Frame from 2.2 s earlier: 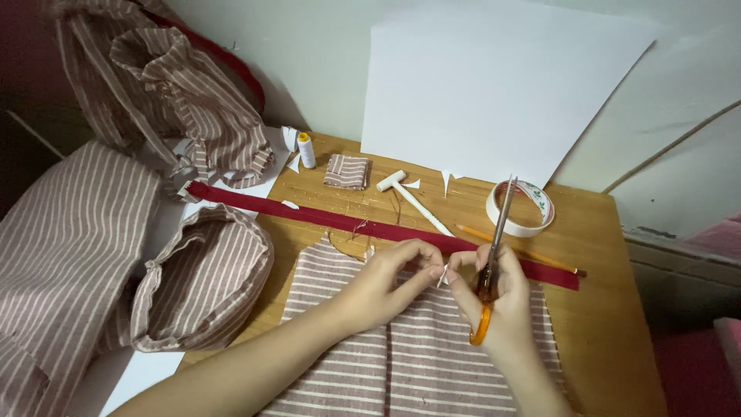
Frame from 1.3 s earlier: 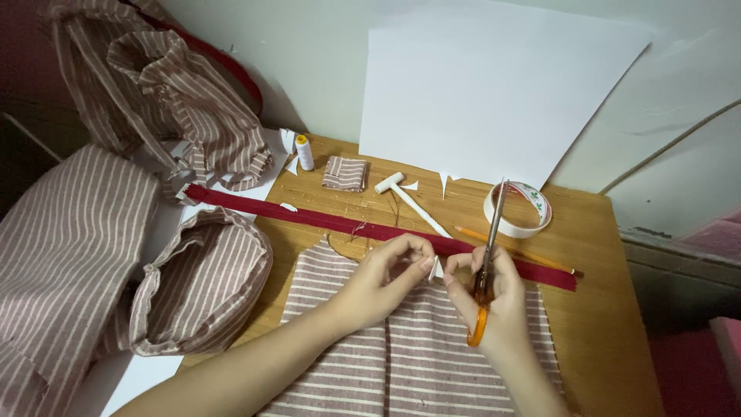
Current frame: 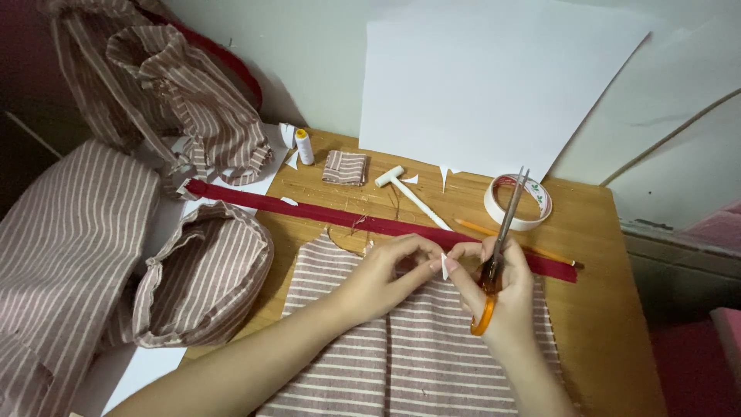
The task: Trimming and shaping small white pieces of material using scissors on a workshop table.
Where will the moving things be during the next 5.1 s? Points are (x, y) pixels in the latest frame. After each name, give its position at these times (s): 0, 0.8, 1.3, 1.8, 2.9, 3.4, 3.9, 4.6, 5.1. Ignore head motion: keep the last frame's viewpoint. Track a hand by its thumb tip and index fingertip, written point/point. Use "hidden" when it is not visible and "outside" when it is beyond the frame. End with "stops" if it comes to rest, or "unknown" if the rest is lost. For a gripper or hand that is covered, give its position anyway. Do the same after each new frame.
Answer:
orange-handled scissors: (497, 257) (493, 256) (485, 259) (484, 260) (480, 259) (478, 261) (480, 259) (482, 256) (491, 252)
small white paper piece: (443, 266) (439, 259) (438, 257) (439, 255) (439, 258) (437, 262) (435, 258) (439, 268) (431, 236)
left hand: (440, 267)/(445, 261) (435, 261)/(439, 257) (434, 261)/(440, 255) (433, 259)/(440, 255) (434, 259)/(438, 257) (433, 257)/(438, 256) (429, 249)/(434, 243) (436, 264)/(441, 252) (425, 245)/(429, 227)
right hand: (449, 262)/(476, 264) (445, 264)/(478, 263) (441, 269)/(468, 262) (441, 268)/(466, 262) (440, 269)/(462, 263) (439, 272)/(459, 263) (440, 271)/(465, 265) (444, 269)/(465, 259) (452, 255)/(469, 251)

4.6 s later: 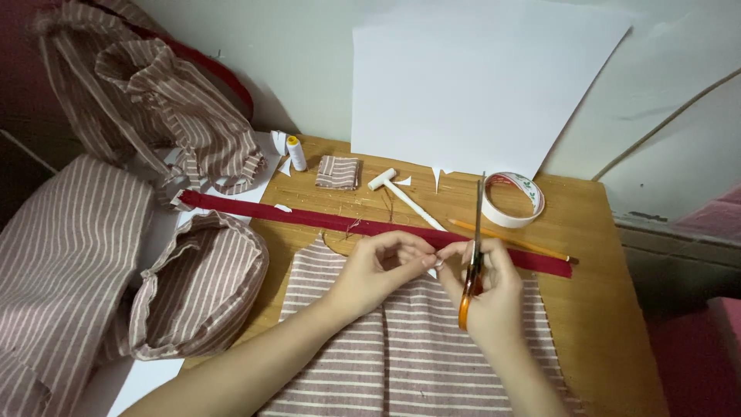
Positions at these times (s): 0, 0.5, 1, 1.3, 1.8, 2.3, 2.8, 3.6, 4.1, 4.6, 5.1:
orange-handled scissors: (476, 255) (484, 251) (467, 255) (473, 250) (457, 251) (439, 259) (439, 263) (445, 258) stops
small white paper piece: (434, 269) (425, 238) (397, 210) (394, 203) (398, 205) (402, 207) (411, 219) (412, 225) stops
left hand: (431, 265)/(435, 253) (419, 247)/(422, 228) (397, 224)/(394, 205) (392, 219)/(393, 203) (388, 216)/(395, 206) (391, 216)/(398, 209) (404, 225)/(407, 226) (406, 228)/(401, 234) (408, 229)/(409, 229) stops
right hand: (439, 270)/(459, 258) (446, 255)/(463, 251) (431, 280)/(450, 259) (439, 273)/(451, 243) (438, 283)/(468, 213) (427, 291)/(446, 220) (436, 285)/(430, 241) (450, 279)/(439, 241) (451, 280)/(440, 239) (454, 279)/(445, 238) (453, 280)/(446, 235)

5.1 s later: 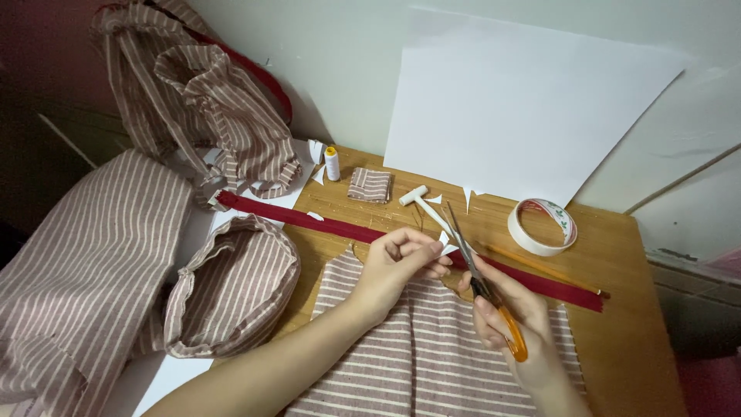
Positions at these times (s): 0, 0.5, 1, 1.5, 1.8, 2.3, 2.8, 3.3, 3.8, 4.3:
orange-handled scissors: (477, 279) (476, 280) (475, 282) (473, 282) (470, 283) (469, 285) (470, 284) (493, 277) (512, 276) (509, 277)
small white paper piece: (447, 244) (450, 246) (453, 254) (453, 258) (450, 255) (449, 261) (449, 259) (454, 251) (465, 268) (469, 279)
left hand: (439, 249)/(441, 248) (442, 253)/(448, 245) (444, 257)/(448, 255) (447, 256)/(447, 259) (443, 254)/(443, 260) (446, 257)/(443, 266) (446, 257)/(444, 264) (447, 258)/(451, 256) (459, 276)/(463, 264) (460, 285)/(466, 277)
right hand: (482, 304)/(475, 258) (477, 307)/(471, 261) (476, 309)/(468, 263) (475, 308)/(464, 264) (474, 308)/(462, 264) (469, 309)/(457, 267) (471, 308)/(458, 267) (469, 293)/(484, 250) (477, 287)/(500, 264) (474, 293)/(498, 267)

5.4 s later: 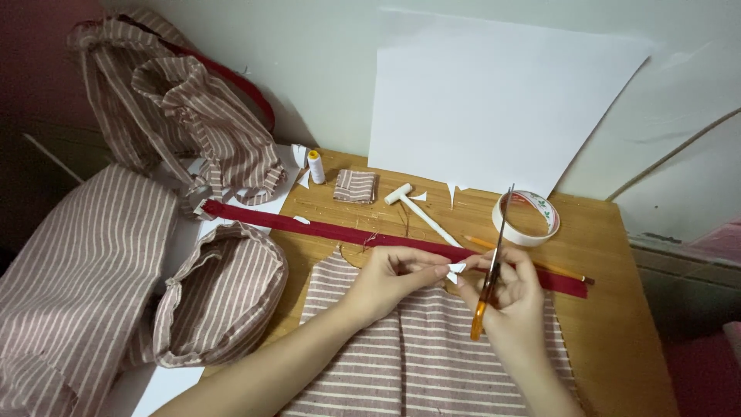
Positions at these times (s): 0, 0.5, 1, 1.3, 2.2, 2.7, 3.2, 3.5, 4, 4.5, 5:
orange-handled scissors: (493, 268) (495, 267) (491, 271) (484, 271) (468, 255) (448, 280) (436, 283) (438, 283) (440, 283) (445, 283) (447, 281)
small white paper piece: (455, 272) (460, 269) (453, 272) (449, 261) (413, 225) (400, 211) (403, 213) (407, 216) (413, 218) (413, 223) (410, 224)
left hand: (444, 275)/(451, 263) (450, 280)/(458, 270) (446, 276)/(455, 268) (441, 268)/(449, 263) (407, 234)/(410, 215) (394, 225)/(395, 207) (395, 224)/(398, 208) (401, 229)/(401, 213) (408, 232)/(409, 218) (413, 234)/(415, 227) (410, 232)/(408, 230)
right hand: (457, 287)/(484, 258) (463, 281)/(486, 257) (455, 286)/(479, 261) (450, 291)/(472, 262) (446, 298)/(471, 248) (441, 310)/(447, 260) (434, 318)/(439, 265) (432, 318)/(439, 263) (434, 318)/(442, 260) (439, 313)/(445, 260) (444, 312)/(446, 264)

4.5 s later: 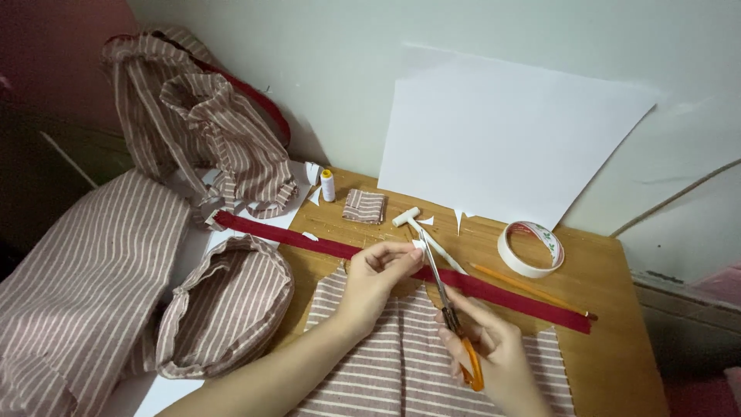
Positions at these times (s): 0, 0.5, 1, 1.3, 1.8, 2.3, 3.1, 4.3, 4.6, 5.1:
small white paper piece: (419, 247) (416, 247) (425, 251) (423, 248) (433, 256) (436, 263) (438, 268) (432, 273) stops
left hand: (418, 258)/(421, 251) (416, 255)/(413, 253) (421, 262)/(420, 253) (421, 263)/(420, 253) (425, 270)/(429, 261) (432, 276)/(433, 255) (432, 277)/(434, 265) (427, 270)/(427, 275) stops

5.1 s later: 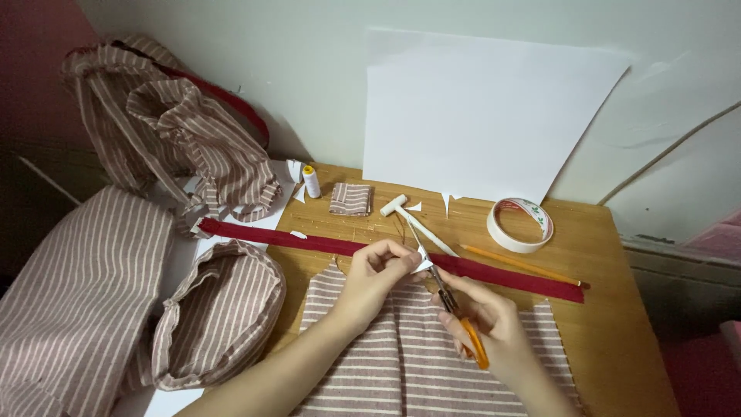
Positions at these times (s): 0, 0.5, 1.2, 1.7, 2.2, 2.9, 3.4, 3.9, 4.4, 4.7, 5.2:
orange-handled scissors: (445, 292) (460, 282) (486, 280) (490, 280) (490, 281) (498, 279) (495, 280) (490, 281) (480, 285) (488, 283) (500, 283)
small white paper piece: (423, 261) (424, 262) (441, 280) (450, 284) (446, 277) (449, 278) (452, 280) (453, 282) (442, 294) (452, 289) (455, 286)
left hand: (420, 257)/(419, 265) (420, 259)/(421, 263) (435, 280)/(441, 272) (442, 289)/(450, 283) (437, 288)/(447, 278) (439, 285)/(448, 280) (440, 291)/(450, 286) (442, 288)/(448, 291) (437, 280)/(441, 297) (441, 290)/(449, 281) (447, 302)/(451, 286)
right hand: (438, 320)/(441, 270) (443, 314)/(455, 264) (445, 305)/(467, 277) (453, 298)/(478, 279) (451, 296)/(478, 279) (458, 292)/(489, 275) (454, 294)/(484, 276) (452, 300)/(475, 276) (448, 306)/(466, 285) (455, 302)/(476, 285) (459, 300)/(485, 278)

